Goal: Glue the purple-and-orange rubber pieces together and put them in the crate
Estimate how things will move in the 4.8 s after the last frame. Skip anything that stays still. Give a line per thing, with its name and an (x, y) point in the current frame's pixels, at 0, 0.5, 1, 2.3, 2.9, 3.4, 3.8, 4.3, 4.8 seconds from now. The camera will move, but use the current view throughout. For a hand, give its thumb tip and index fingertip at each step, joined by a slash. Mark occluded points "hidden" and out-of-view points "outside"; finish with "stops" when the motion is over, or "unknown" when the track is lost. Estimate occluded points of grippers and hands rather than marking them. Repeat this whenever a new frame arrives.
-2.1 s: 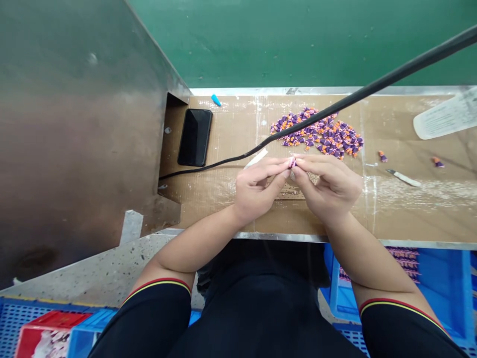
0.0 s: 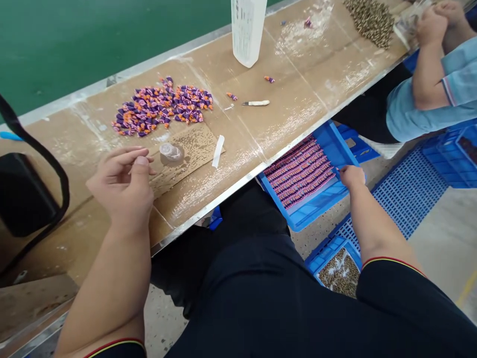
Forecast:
left hand: (146, 160)/(144, 151) (150, 161)/(147, 151) (153, 160)/(150, 151) (155, 160)/(152, 152) (155, 162)/(152, 152) (157, 162)/(157, 155) (169, 190)/(171, 183) (139, 222)/(135, 216) (142, 221)/(139, 216)

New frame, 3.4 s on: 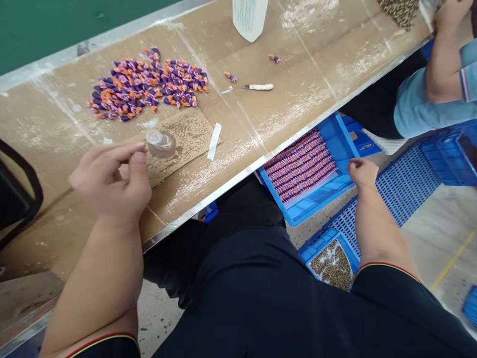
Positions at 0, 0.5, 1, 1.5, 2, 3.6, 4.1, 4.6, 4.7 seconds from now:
left hand: (143, 154)/(144, 145) (158, 186)/(161, 178) (126, 220)/(122, 212) (130, 218)/(127, 212) (131, 218)/(126, 213) unknown

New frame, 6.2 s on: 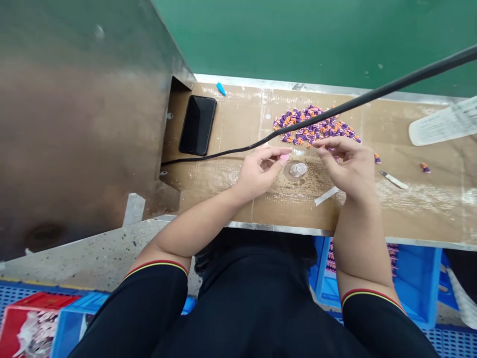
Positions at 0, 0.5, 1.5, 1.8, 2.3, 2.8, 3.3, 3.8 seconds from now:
purple-and-orange rubber piece: (314, 145) (306, 167) (327, 163) (307, 170) (302, 169) stops
small pink rubber piece: (285, 157) (285, 161) (288, 161) (291, 163) (292, 165) (296, 168) stops
left hand: (289, 158)/(294, 153) (288, 161)/(296, 153) (294, 160)/(293, 158) (298, 167)/(293, 164) (298, 166)/(295, 164) (300, 172)/(296, 167) (297, 175)/(300, 175) (298, 178)/(303, 173)
right hand: (318, 149)/(312, 145) (309, 166)/(304, 168) (328, 161)/(327, 162) (309, 170)/(306, 166) (301, 173)/(300, 167) (298, 174)/(294, 171) (296, 173)/(290, 172) (300, 174)/(294, 172)

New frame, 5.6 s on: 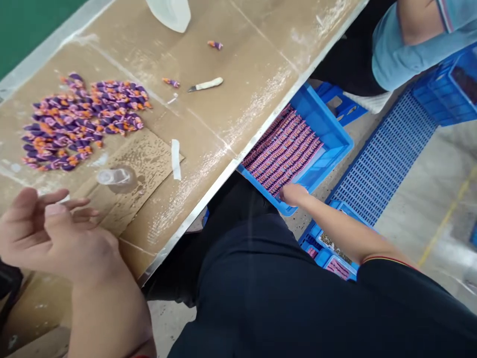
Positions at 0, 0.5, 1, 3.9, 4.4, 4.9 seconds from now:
purple-and-orange rubber piece: hidden hidden hidden (100, 180) (103, 182) (64, 172)
left hand: (65, 213)/(43, 194) (61, 216)/(23, 201) (71, 218)/(38, 193) unknown
right hand: (278, 202)/(282, 198) (271, 205)/(272, 197) (277, 202)/(279, 197) (104, 178)/(109, 184) (102, 180)/(108, 185) (67, 170)/(70, 177)

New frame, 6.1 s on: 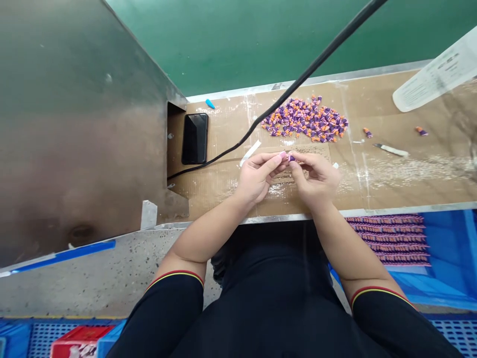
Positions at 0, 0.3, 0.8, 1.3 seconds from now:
left hand: (283, 158)/(283, 155) (286, 160)/(284, 157) (290, 163)/(291, 160) (291, 168)/(295, 159)

